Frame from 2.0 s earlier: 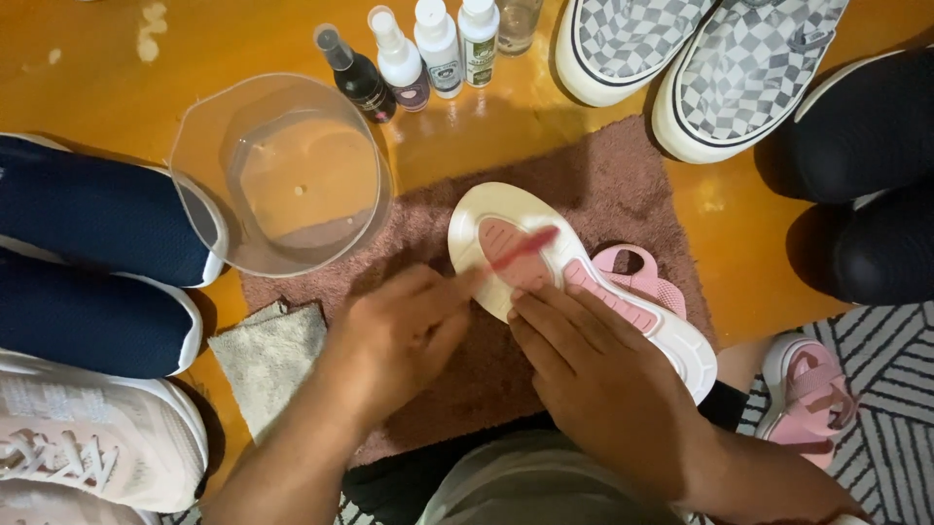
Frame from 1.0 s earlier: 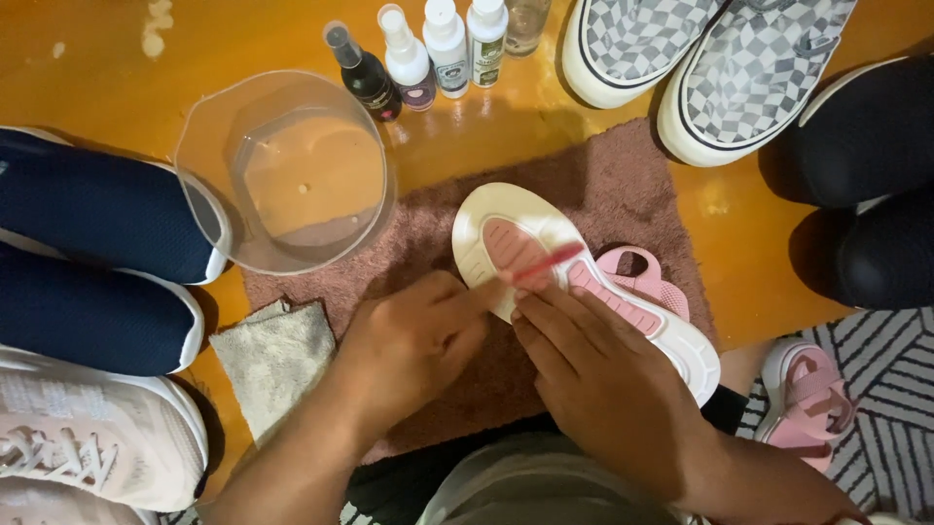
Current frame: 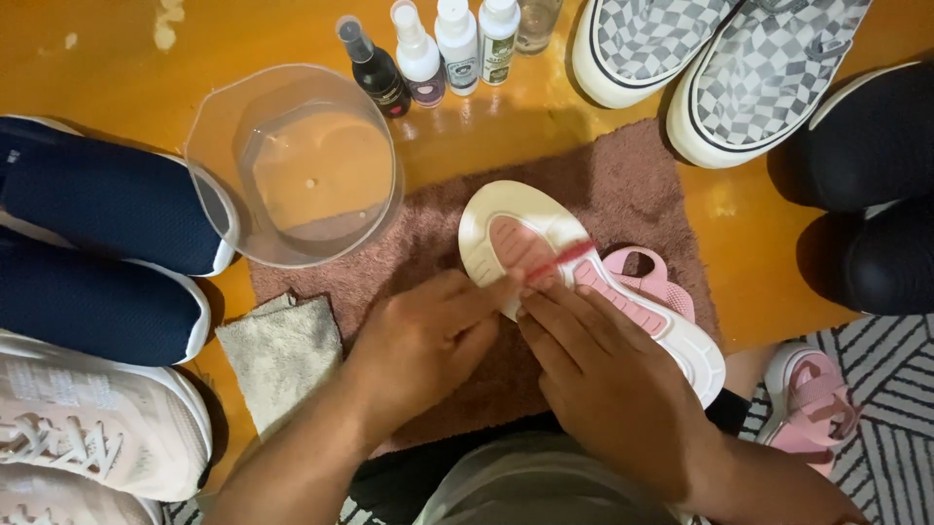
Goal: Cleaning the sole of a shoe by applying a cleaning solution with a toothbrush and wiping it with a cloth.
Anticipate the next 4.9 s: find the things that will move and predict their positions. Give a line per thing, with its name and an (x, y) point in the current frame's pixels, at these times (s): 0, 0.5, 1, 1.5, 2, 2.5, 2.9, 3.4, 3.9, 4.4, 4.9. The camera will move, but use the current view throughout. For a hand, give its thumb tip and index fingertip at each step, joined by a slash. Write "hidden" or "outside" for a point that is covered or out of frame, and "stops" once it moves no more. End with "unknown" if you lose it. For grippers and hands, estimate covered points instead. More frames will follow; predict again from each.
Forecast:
red toothbrush: (536, 273) (515, 254) (515, 249) (513, 252) (512, 258) (511, 261) (525, 269) (510, 254) (505, 252) (512, 255) (441, 319)
pink sandal with white sole: (591, 289) (592, 289) (591, 288) (592, 289) (592, 287) (591, 287) (589, 290) (581, 291) (582, 290) (584, 328) (556, 348)
left hand: (491, 315)/(518, 280) (477, 292)/(503, 261) (476, 293)/(498, 259) (474, 292)/(498, 262) (477, 296)/(497, 266) (470, 300)/(499, 264) (481, 308)/(513, 278) (476, 302)/(498, 264) (471, 293)/(490, 262) (460, 294)/(494, 267) (407, 368)/(424, 326)
right hand: (542, 360)/(521, 312) (544, 361)/(524, 316) (546, 359)/(524, 316) (546, 364)/(521, 313) (546, 359)/(524, 315) (542, 361)/(521, 312) (541, 363)/(521, 315) (550, 357)/(517, 315) (547, 361)/(517, 314) (580, 389)/(566, 316) (544, 393)/(532, 363)

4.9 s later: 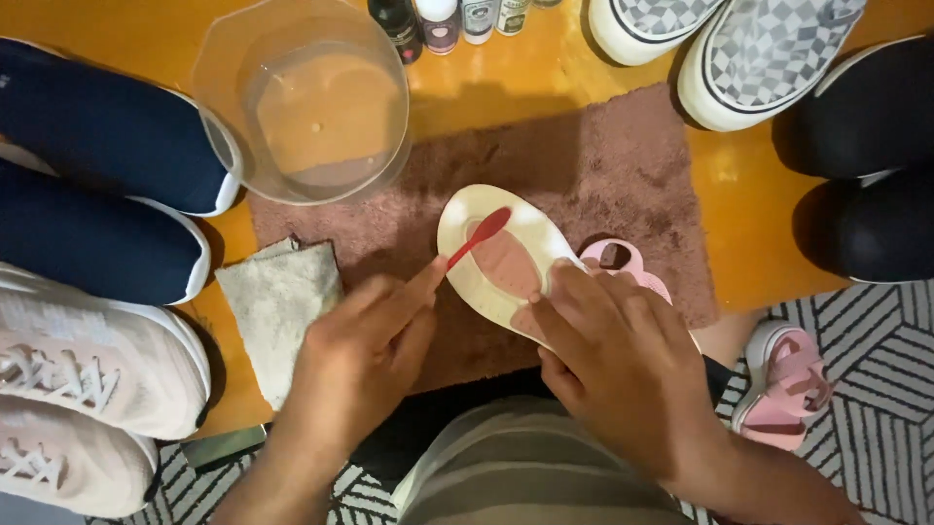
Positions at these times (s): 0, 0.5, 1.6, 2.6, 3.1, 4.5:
red toothbrush: (455, 258) (433, 223) (426, 229) (427, 228) (430, 229) (442, 228)
left hand: (418, 307)/(440, 262) (410, 273)/(420, 233) (408, 284)/(414, 237) (412, 281)/(414, 234) (417, 282)/(415, 234) (429, 281)/(430, 231)
right hand: (551, 339)/(542, 307) (539, 332)/(540, 294) (511, 338)/(588, 237) (515, 330)/(580, 237) stops

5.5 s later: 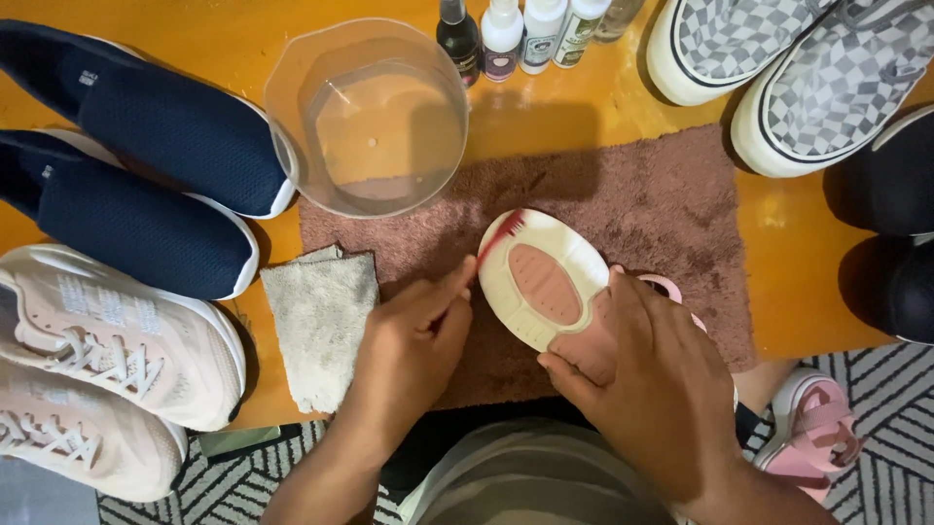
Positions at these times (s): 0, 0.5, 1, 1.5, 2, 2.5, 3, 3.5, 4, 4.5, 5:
red toothbrush: (482, 252) (477, 251) (480, 252) (484, 258) (491, 266) (491, 273) (494, 278) (494, 278) (490, 272) (483, 269) (478, 257)
left hand: (462, 303)/(470, 258) (463, 302)/(463, 253) (459, 302)/(466, 258) (464, 301)/(470, 259) (472, 308)/(479, 266) (472, 318)/(483, 273) (470, 322)/(481, 279) (472, 321)/(484, 279) (474, 316)/(478, 273) (466, 318)/(469, 270) (462, 307)/(463, 263)

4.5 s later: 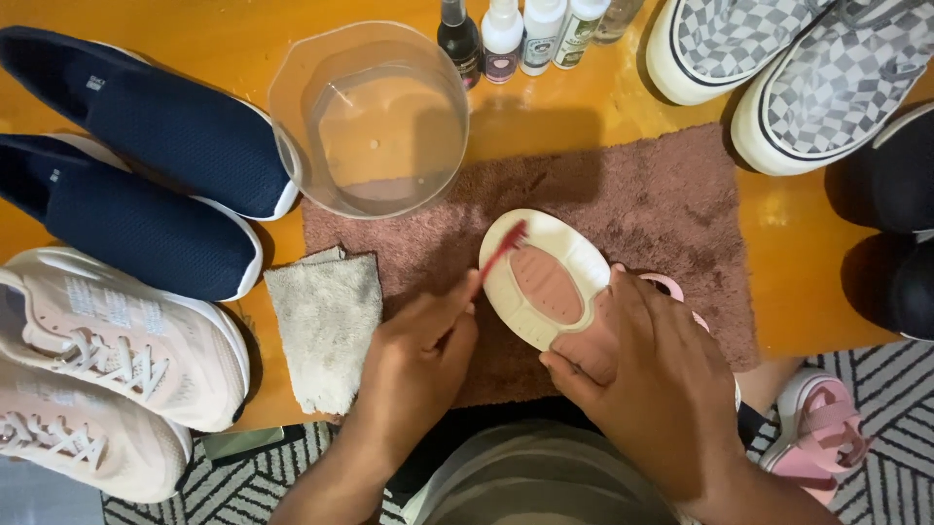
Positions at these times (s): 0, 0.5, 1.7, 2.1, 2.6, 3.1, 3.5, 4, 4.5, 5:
red toothbrush: (485, 268) (479, 257) (483, 258) (482, 257) (489, 254) (485, 249) (505, 261) (502, 259) (508, 257) (510, 258)
left hand: (468, 317)/(471, 270) (464, 307)/(465, 263) (465, 306)/(468, 261) (466, 303)/(469, 261) (472, 302)/(473, 258) (466, 292)/(475, 252) (483, 308)/(494, 267) (480, 299)/(494, 261) stops

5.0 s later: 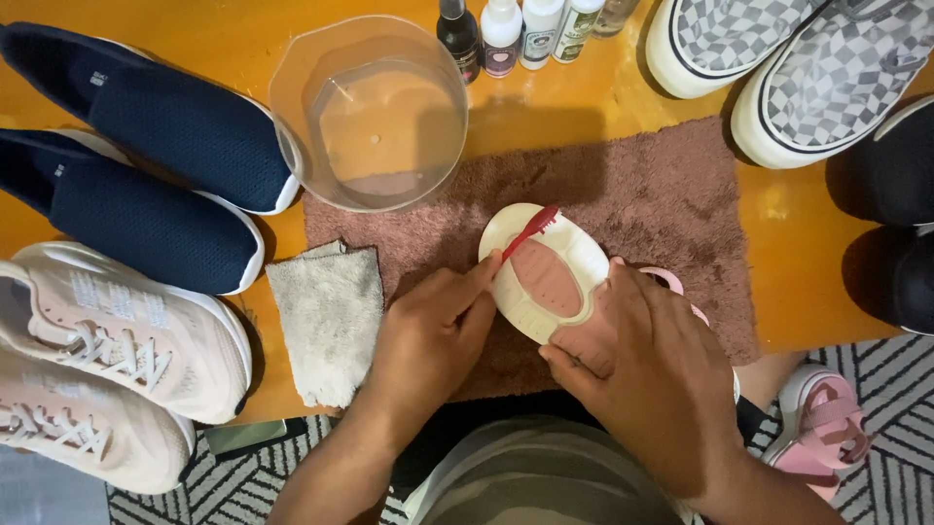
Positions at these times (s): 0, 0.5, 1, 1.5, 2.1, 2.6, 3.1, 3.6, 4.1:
red toothbrush: (508, 251) (511, 262) (514, 276) (504, 272) (485, 267) (476, 255) (474, 248) (469, 252) (477, 253)
left hand: (482, 291)/(497, 258) (495, 302)/(494, 324) (488, 317)/(504, 296) (476, 314)/(493, 275) (466, 317)/(475, 271) (458, 302)/(463, 257) stops

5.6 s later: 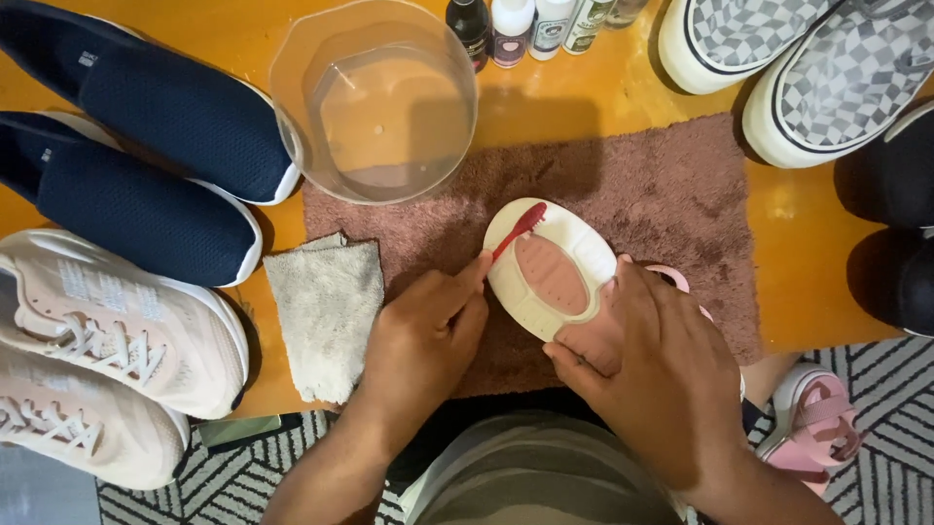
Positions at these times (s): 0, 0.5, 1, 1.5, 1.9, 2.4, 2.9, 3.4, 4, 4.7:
red toothbrush: (499, 249) (519, 267) (520, 264) (509, 260) (527, 275) (524, 264) (515, 257) stops
left hand: (476, 290)/(487, 254) (489, 311)/(510, 272) (494, 313)/(510, 269) (482, 303)/(498, 266) (495, 316)/(517, 280) (491, 311)/(515, 269) (483, 301)/(501, 265) stops

